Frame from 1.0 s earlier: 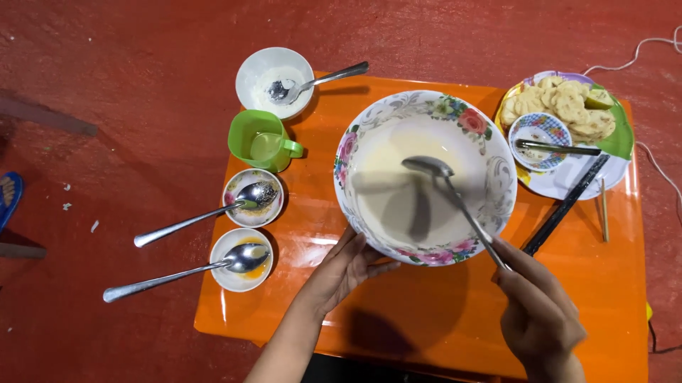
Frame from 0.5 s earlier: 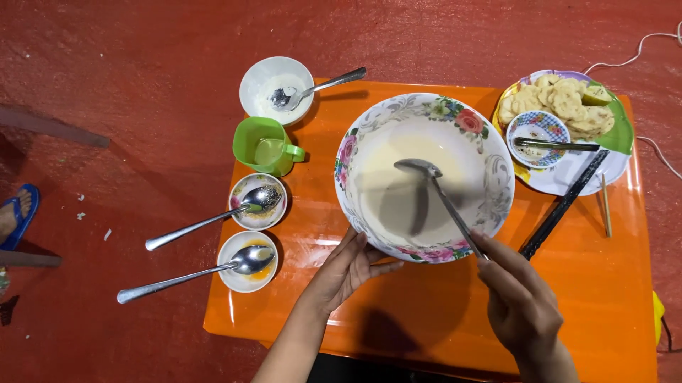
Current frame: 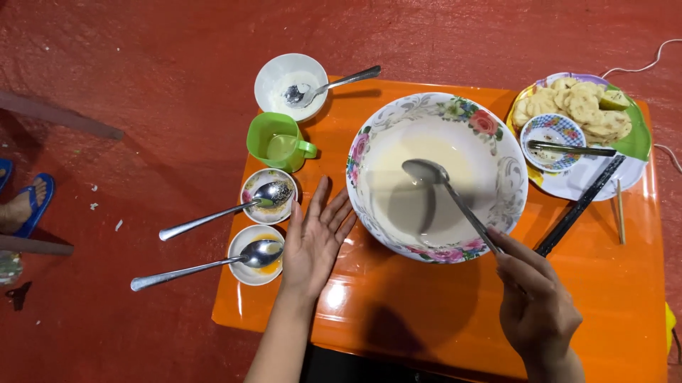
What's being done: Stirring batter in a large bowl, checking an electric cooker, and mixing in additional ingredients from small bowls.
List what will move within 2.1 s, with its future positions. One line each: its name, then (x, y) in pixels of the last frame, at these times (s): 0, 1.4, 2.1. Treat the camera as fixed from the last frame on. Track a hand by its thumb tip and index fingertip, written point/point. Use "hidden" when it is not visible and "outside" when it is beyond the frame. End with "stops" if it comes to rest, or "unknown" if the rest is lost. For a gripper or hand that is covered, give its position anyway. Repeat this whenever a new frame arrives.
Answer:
long metal ladle: (454, 198) (500, 207) (466, 219)
left hand: (296, 202)/(326, 177) (355, 209)/(355, 179) (345, 199)/(351, 177)
right hand: (518, 273)/(511, 264) (556, 279)/(556, 273) (524, 268)/(541, 255)

